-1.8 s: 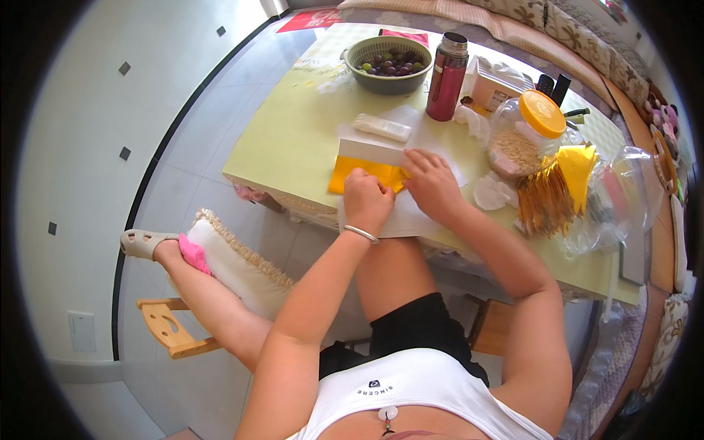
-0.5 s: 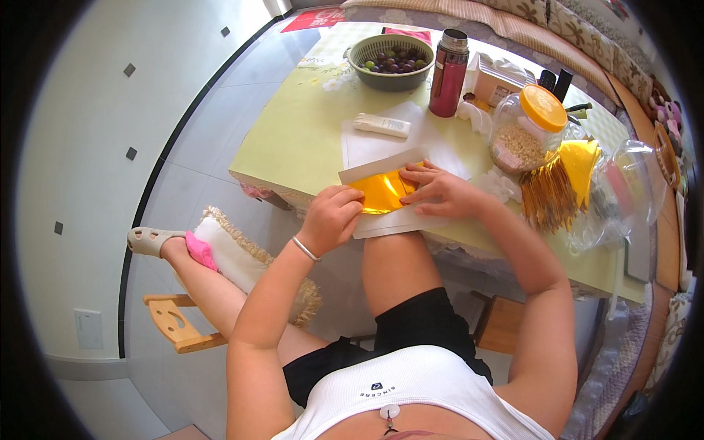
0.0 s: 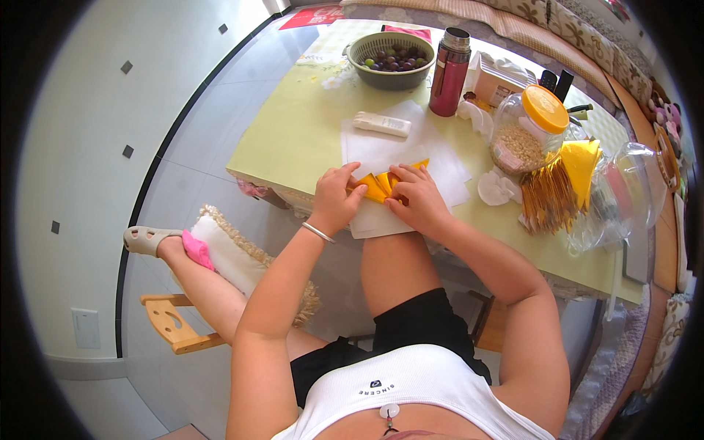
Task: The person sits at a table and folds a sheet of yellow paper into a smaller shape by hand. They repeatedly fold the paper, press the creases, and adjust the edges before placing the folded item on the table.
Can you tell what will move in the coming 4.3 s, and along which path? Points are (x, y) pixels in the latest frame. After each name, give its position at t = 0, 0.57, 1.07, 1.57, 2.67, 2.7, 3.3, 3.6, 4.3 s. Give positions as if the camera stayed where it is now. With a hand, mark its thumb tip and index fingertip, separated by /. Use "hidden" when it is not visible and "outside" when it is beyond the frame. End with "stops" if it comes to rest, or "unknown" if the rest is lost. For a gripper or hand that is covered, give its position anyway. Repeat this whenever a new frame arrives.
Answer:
gold foil paper sheet: (382, 185) (381, 187) (381, 186) (384, 190) (395, 193) (396, 193) (391, 192) (388, 192) (392, 203)
left hand: (361, 186)/(358, 165) (364, 189)/(357, 161) (363, 187)/(360, 164) (369, 191)/(366, 183) (384, 213)/(388, 183) (385, 215)/(389, 184) (381, 226)/(369, 185) (374, 215)/(367, 185) (355, 209)/(358, 197)
right hand: (390, 202)/(396, 200) (389, 200)/(384, 184) (387, 200)/(379, 180) (397, 193)/(382, 164) (410, 194)/(396, 170) (410, 195)/(396, 170) (407, 209)/(395, 170) (407, 202)/(399, 167) (425, 209)/(418, 180)

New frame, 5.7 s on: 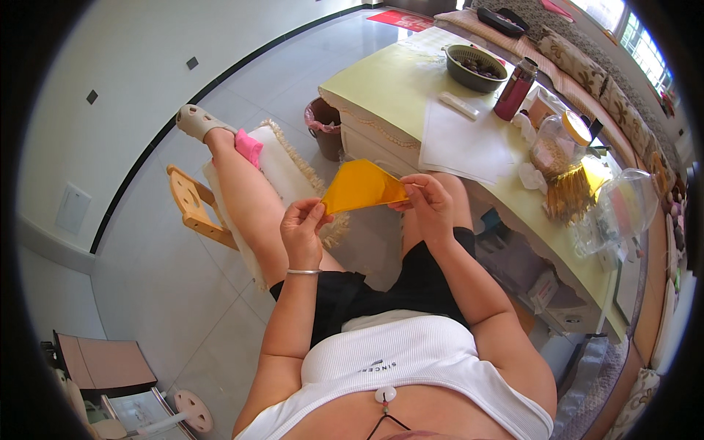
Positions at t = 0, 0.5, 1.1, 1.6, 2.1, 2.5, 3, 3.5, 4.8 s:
gold foil paper sheet: (362, 186) (361, 199) (366, 199) (364, 198) (401, 188) (574, 152) (592, 174) (584, 169) (594, 172)
left hand: (318, 204)/(316, 198) (321, 217)/(320, 214) (328, 219)/(326, 214) (329, 221)/(329, 218) (376, 218)/(371, 202) (380, 218)/(381, 214) (373, 223)/(374, 222) (393, 183)/(393, 174) (441, 151)/(441, 147)
right hand: (407, 187)/(400, 176) (401, 196)/(396, 194) (406, 197)/(400, 195) (409, 194)/(403, 190) (449, 179)/(445, 177) (608, 142)/(604, 140) (612, 149)/(611, 147) (587, 128)/(590, 128) (509, 165)/(498, 146)

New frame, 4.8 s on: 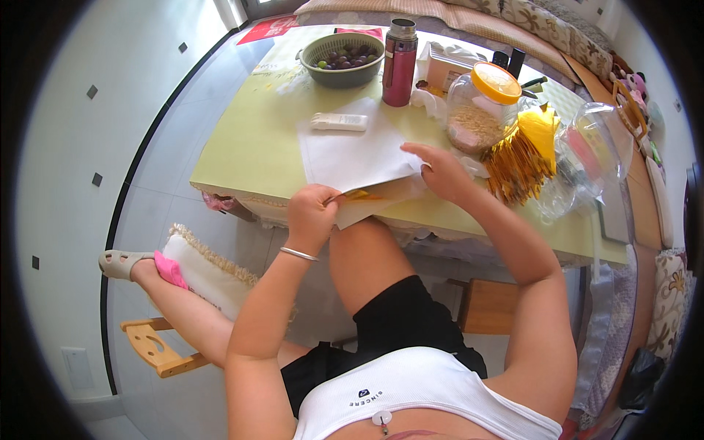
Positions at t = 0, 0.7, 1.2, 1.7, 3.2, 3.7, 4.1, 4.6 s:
left hand: (337, 196)/(335, 192) (323, 189)/(332, 189) (323, 185)/(311, 172) (319, 182)/(304, 166) (307, 177)/(298, 155) (305, 162)/(305, 161) (305, 153)/(305, 152) (313, 171)/(313, 173)
right hand: (427, 166)/(405, 150) (413, 177)/(413, 177) (400, 157)/(405, 160) (388, 152)/(398, 153) (394, 169)/(397, 146) (394, 160)/(397, 139) (395, 157)/(395, 141) (395, 146)/(395, 152)

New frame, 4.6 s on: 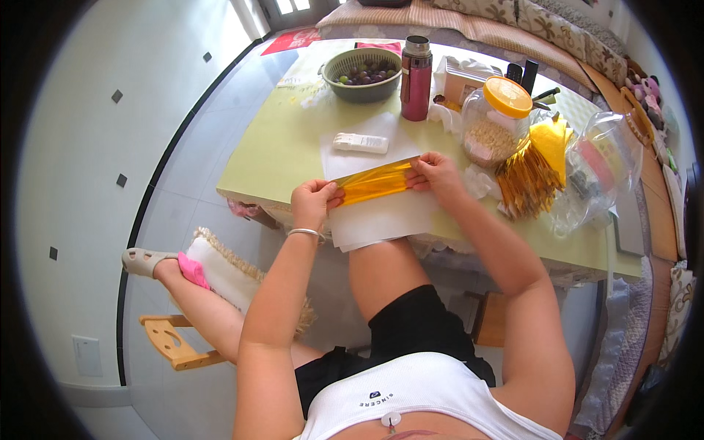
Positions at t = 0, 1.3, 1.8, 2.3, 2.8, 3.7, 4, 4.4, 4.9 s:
gold foil paper sheet with white back: (374, 183) (376, 192) (379, 192) (376, 194) (381, 190) (377, 172) (371, 192) (378, 207) (376, 197)
left hand: (334, 183)/(334, 185) (353, 199)/(373, 191) (372, 212)/(366, 179) (357, 213)/(351, 200) (362, 200)/(355, 197) (348, 178)/(353, 176) (328, 202)/(336, 195) (334, 191)/(346, 196) (374, 234)/(368, 222)
right hand: (412, 160)/(413, 166) (397, 198)/(392, 172) (393, 227)/(393, 186) (406, 204)/(401, 183) (407, 191)/(406, 188) (416, 180)/(427, 127) (406, 200)/(396, 157) (417, 238)/(404, 231) (389, 235)/(393, 229)

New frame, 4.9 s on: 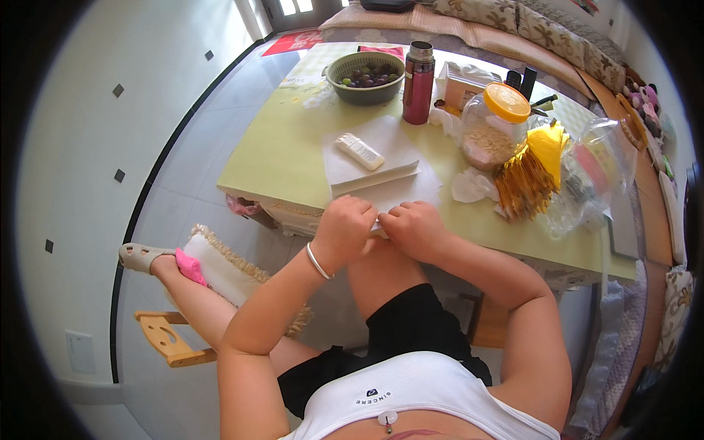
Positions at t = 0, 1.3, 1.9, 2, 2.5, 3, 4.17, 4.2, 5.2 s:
gold foil paper sheet with white back: (377, 196) (380, 193) (381, 193) (380, 193) (374, 194) (369, 194) (361, 183) stops
left hand: (375, 232)/(369, 220) (377, 217)/(376, 191) (388, 230)/(375, 193) (387, 230)/(376, 194) (379, 242)/(366, 195) (406, 256)/(393, 204) (378, 205)/(372, 205) (378, 203)/(370, 205) (367, 202)/(363, 199)
right hand: (389, 234)/(393, 228) (402, 189)/(411, 186) (403, 187)/(412, 182) (403, 186)/(410, 175) (390, 233)/(394, 186) (396, 233)/(401, 188) (397, 197)/(400, 193) (397, 195)/(399, 191) (379, 232)/(378, 190)

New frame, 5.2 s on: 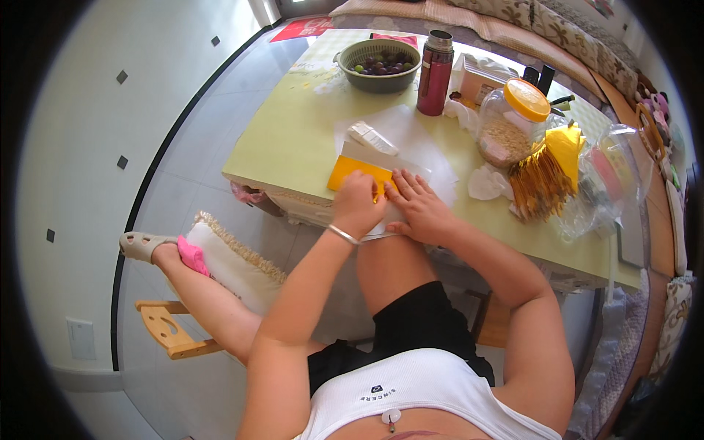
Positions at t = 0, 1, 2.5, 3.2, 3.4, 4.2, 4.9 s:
gold foil paper sheet with white back: (374, 175) (375, 189) (375, 192) (385, 189) (389, 191) (386, 195) (374, 198)
left hand: (377, 195)/(373, 191) (358, 189)/(350, 164) (370, 201)/(360, 196) (358, 188)/(355, 167) (363, 192)/(370, 176) (378, 225)/(398, 203) (336, 205)/(337, 194)
right hand: (389, 225)/(389, 182) (387, 201)/(396, 201) (386, 205)/(377, 184) (411, 165)/(389, 142) (410, 172)/(386, 157) (402, 205)/(393, 169) (411, 203)/(405, 178)

